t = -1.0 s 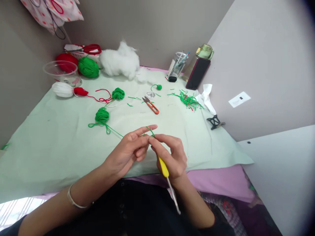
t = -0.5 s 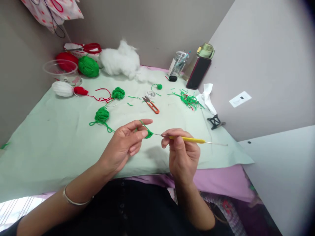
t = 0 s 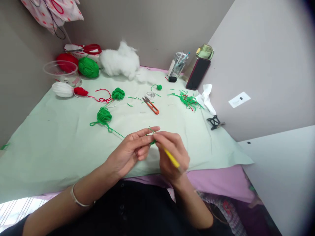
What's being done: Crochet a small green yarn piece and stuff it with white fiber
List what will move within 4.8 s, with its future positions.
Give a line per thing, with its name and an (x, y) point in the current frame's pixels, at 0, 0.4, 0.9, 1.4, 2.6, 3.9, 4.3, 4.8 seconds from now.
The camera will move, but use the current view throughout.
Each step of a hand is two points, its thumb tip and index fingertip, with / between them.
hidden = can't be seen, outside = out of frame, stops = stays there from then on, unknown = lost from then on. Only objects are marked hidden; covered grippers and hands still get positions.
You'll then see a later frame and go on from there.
yellow-handled crochet hook: (171, 157) (186, 140) (192, 142) (190, 145) (186, 137) (176, 163) (182, 152) (185, 143)
left hand: (156, 134)/(159, 129) (158, 138)/(159, 127) (156, 138)/(158, 127) (154, 135)/(157, 126) (158, 138)/(159, 127) (155, 136)/(158, 127) (158, 138)/(158, 126) (159, 140)/(159, 128)
right hand: (161, 142)/(155, 136) (170, 135)/(161, 134) (175, 140)/(165, 137) (172, 140)/(164, 137) (170, 135)/(163, 133) (161, 144)/(154, 140) (159, 143)/(154, 137) (168, 137)/(162, 136)

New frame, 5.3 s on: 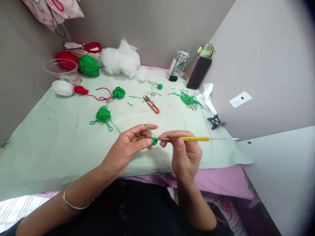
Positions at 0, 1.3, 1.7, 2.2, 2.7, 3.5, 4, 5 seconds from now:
yellow-handled crochet hook: (192, 139) (196, 141) (188, 134) (191, 138) (190, 135) (185, 160) (191, 135) (182, 169)
small green crochet piece: (154, 141) (150, 135) (155, 140) (155, 141) (156, 142) (156, 142) (157, 143) (153, 139)
left hand: (157, 139)/(158, 127) (155, 134)/(158, 126) (158, 138)/(158, 125) (157, 137)/(158, 128) (157, 137)/(159, 126) (158, 141)/(158, 128) (158, 140)/(158, 125) (149, 137)/(155, 131)
right hand: (177, 137)/(167, 137) (174, 137)/(168, 134) (175, 133)/(168, 132) (175, 136)/(168, 134) (179, 135)/(170, 135) (166, 148)/(159, 143) (179, 135)/(170, 136) (163, 149)/(156, 146)

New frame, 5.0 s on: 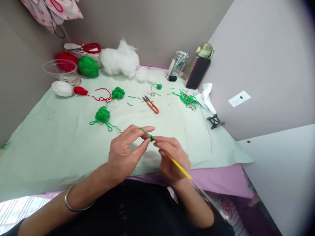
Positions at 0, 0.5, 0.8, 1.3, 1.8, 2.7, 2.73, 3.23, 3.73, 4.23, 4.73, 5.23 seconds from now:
yellow-handled crochet hook: (181, 168) (178, 163) (165, 167) (189, 141) (166, 161) (187, 135) (188, 136) (181, 164) (178, 170) (171, 172) (187, 140) (188, 139)
left hand: (148, 137)/(154, 131) (152, 135)/(150, 123) (153, 132)/(151, 119) (150, 133)/(151, 120) (156, 135)/(157, 123) (153, 137)/(155, 127) (153, 137)/(155, 127) (150, 139)/(156, 129) (154, 136)/(155, 122) (157, 136)/(158, 125) (155, 137)/(158, 125) (159, 141)/(162, 126)
right hand: (162, 149)/(154, 145) (161, 142)/(154, 140) (155, 141)/(148, 137) (171, 137)/(164, 135) (156, 142)/(150, 137) (175, 134)/(166, 134) (175, 135)/(166, 134) (158, 149)/(151, 143) (157, 149)/(152, 145) (157, 148)/(154, 143) (172, 137)/(165, 136) (177, 136)/(170, 135)

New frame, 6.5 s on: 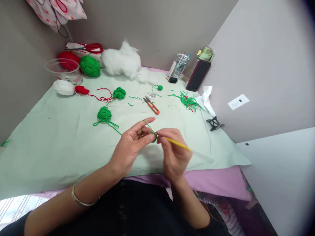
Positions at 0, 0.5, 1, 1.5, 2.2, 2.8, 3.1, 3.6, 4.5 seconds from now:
yellow-handled crochet hook: (180, 145) (185, 138) (189, 137) (165, 167) (193, 144) (191, 136) (190, 156) (189, 144) (187, 135)
left hand: (158, 132)/(155, 118) (159, 138)/(159, 124) (156, 137)/(158, 126) (155, 135)/(156, 123) (154, 132)/(157, 126) (155, 135)/(160, 127) stops
right hand: (164, 136)/(158, 133) (166, 133)/(161, 132) (177, 135)/(168, 135) (157, 145)/(151, 140) (174, 137)/(167, 134) (179, 134)/(171, 135) (164, 147)/(158, 139) (171, 137)/(163, 135) (177, 134)/(168, 135)

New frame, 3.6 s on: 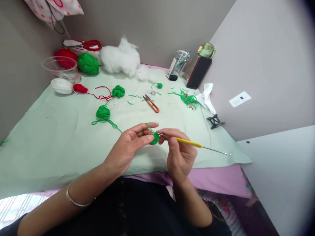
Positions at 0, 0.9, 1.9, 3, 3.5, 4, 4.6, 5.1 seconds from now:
yellow-handled crochet hook: (188, 142) (187, 133) (169, 159) (174, 164) (180, 157) (184, 160) (173, 173) (185, 138)
left hand: (157, 134)/(159, 124) (155, 135)/(158, 127) (157, 134)/(158, 124) (154, 132)/(152, 119) (154, 138)/(152, 121) (154, 133)/(152, 120) (151, 135)/(152, 120) (153, 135)/(157, 125)
right hand: (170, 135)/(162, 133) (176, 132)/(167, 133) (157, 142)/(152, 136) (158, 145)/(151, 140) (159, 144)/(153, 137) (163, 146)/(158, 139) (156, 152)/(152, 144) (175, 136)/(166, 135)

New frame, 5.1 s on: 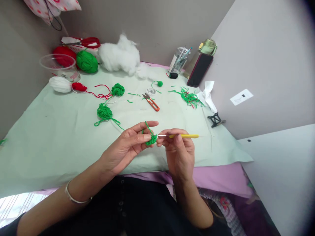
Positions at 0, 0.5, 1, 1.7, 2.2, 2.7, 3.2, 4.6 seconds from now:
yellow-handled crochet hook: (186, 136) (187, 134) (174, 164) (168, 162) (184, 141) (187, 133) (162, 163) (189, 136)
left hand: (153, 134)/(157, 124) (157, 138)/(158, 124) (155, 140)/(153, 121) (159, 135)/(159, 123) (159, 138)/(160, 128) (156, 134)/(157, 123) stops
right hand: (176, 134)/(167, 133) (176, 133)/(168, 133) (156, 147)/(151, 141) (157, 143)/(152, 136) (165, 134)/(159, 131) (176, 131)/(167, 131) (155, 143)/(147, 138) (177, 135)/(166, 135)

